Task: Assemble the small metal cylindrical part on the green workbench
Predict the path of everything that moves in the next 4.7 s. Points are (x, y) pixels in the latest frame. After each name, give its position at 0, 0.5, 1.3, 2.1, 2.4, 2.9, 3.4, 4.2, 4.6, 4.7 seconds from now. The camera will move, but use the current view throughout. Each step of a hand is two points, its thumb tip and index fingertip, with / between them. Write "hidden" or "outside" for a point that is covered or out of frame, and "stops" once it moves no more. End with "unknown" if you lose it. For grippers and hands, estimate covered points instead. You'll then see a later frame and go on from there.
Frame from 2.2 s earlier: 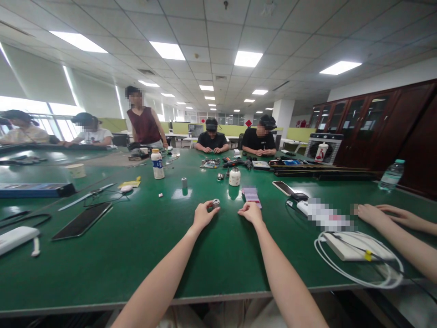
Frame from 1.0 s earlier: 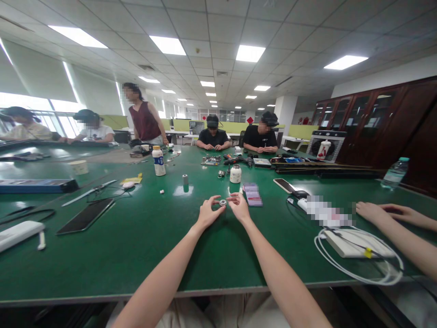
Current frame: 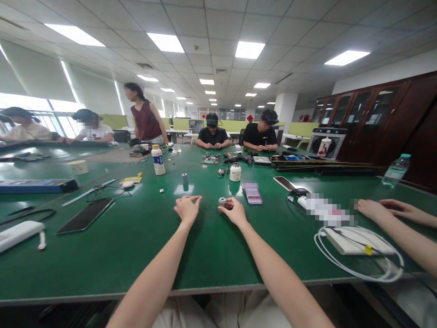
left hand: (202, 198)/(201, 198) (221, 198)/(223, 197) (223, 207)/(222, 200) (223, 208)/(220, 199) (224, 209)/(222, 201) (224, 210)/(224, 202) (222, 207)/(219, 194) (193, 199)/(190, 201) (214, 194)/(215, 194) (218, 195)/(219, 196)
right hand: (219, 209)/(223, 204) (218, 209)/(222, 205) (222, 198)/(221, 194) (240, 218)/(246, 209) (230, 197)/(237, 199) (226, 200)/(225, 203) (226, 204)/(223, 197) (218, 206)/(221, 200) stops

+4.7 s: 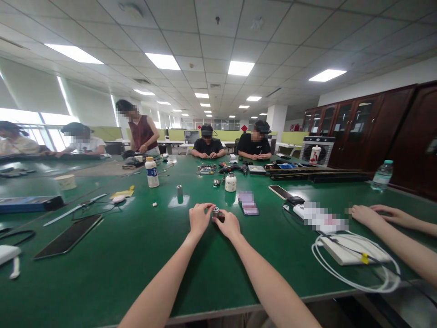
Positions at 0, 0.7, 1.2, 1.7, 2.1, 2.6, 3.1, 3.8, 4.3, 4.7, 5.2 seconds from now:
left hand: (214, 207)/(215, 207) (216, 206)/(217, 207) (216, 206)/(216, 207) (216, 210)/(217, 207) (219, 217)/(218, 212) (220, 219)/(217, 212) (219, 219)/(216, 209) (220, 221)/(219, 212) (220, 221)/(219, 212) (217, 213)/(218, 210) (192, 206)/(191, 207)
right hand: (214, 219)/(217, 212) (215, 218)/(217, 212) (215, 219)/(217, 212) (217, 219)/(218, 210) (217, 210)/(216, 209) (229, 212)/(229, 212) (236, 228)/(237, 223) (219, 211)/(214, 209) (219, 213)/(214, 209) (215, 223)/(216, 212) (215, 219)/(218, 211)

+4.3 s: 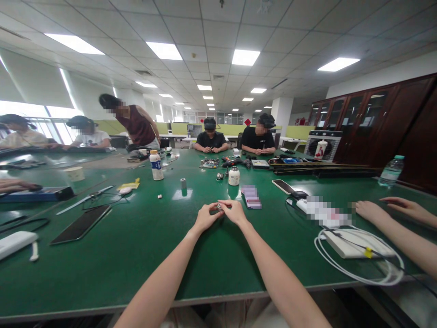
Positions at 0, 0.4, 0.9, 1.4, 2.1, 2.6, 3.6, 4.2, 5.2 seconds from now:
left hand: (223, 213)/(221, 205) (220, 205)/(221, 202) (195, 199)/(194, 200) (203, 200)/(203, 198) (221, 202)/(223, 199) (222, 210)/(222, 201) (219, 209)/(217, 200) (222, 213)/(220, 204) (223, 214)/(223, 206)
right hand: (221, 205)/(216, 201) (217, 215)/(219, 204) (217, 212)/(220, 204) (218, 214)/(222, 208) (220, 213)/(221, 209) (224, 210)/(221, 197) (241, 217)/(241, 216) (231, 201)/(228, 199) (224, 205)/(219, 202)

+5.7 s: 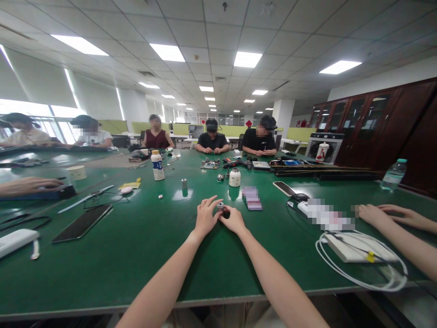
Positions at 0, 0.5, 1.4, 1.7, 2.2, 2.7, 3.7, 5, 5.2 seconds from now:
left hand: (219, 212)/(223, 201) (221, 207)/(224, 202) (202, 209)/(202, 205) (214, 201)/(213, 194) (218, 203)/(219, 198) (219, 211)/(217, 198) (222, 214)/(219, 202) (223, 215)/(222, 207) (223, 215)/(222, 207)
right hand: (220, 217)/(220, 207) (220, 213)/(222, 208) (219, 212)/(222, 208) (217, 212)/(221, 209) (217, 213)/(220, 211) (222, 218)/(217, 199) (220, 202)/(219, 200) (226, 203)/(229, 207) (225, 205)/(226, 208)

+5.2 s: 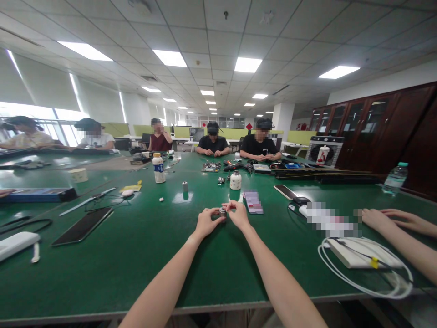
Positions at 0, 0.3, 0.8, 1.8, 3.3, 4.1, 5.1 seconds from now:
left hand: (224, 218)/(223, 210) (222, 216)/(221, 209) (222, 215)/(221, 208) (224, 204)/(224, 204) (222, 202)/(223, 202) (213, 198)/(213, 198) (222, 203)/(223, 203)
right hand: (226, 208)/(227, 211) (223, 206)/(226, 208) (222, 205)/(224, 208) (219, 214)/(223, 207) (221, 213)/(221, 205) (219, 214)/(222, 208) (220, 215)/(222, 208)

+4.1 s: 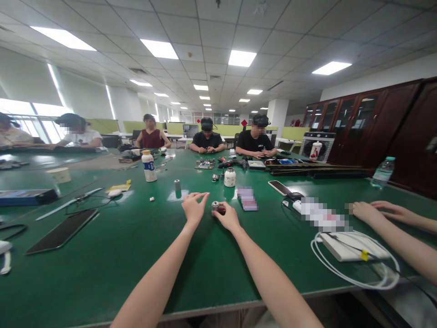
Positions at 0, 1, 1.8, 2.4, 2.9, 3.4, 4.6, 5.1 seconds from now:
left hand: (206, 196)/(206, 197) (215, 201)/(216, 201) (217, 201)/(216, 194) (201, 200)/(202, 197) (214, 202)/(217, 198) (217, 212)/(216, 198) (217, 215)/(214, 203) (219, 214)/(218, 207)
right hand: (213, 213)/(215, 207) (213, 214)/(215, 207) (213, 213)/(215, 207) (214, 213)/(216, 204) (213, 214)/(215, 204) (219, 208)/(217, 198) (235, 224)/(235, 219) (219, 205)/(213, 202)

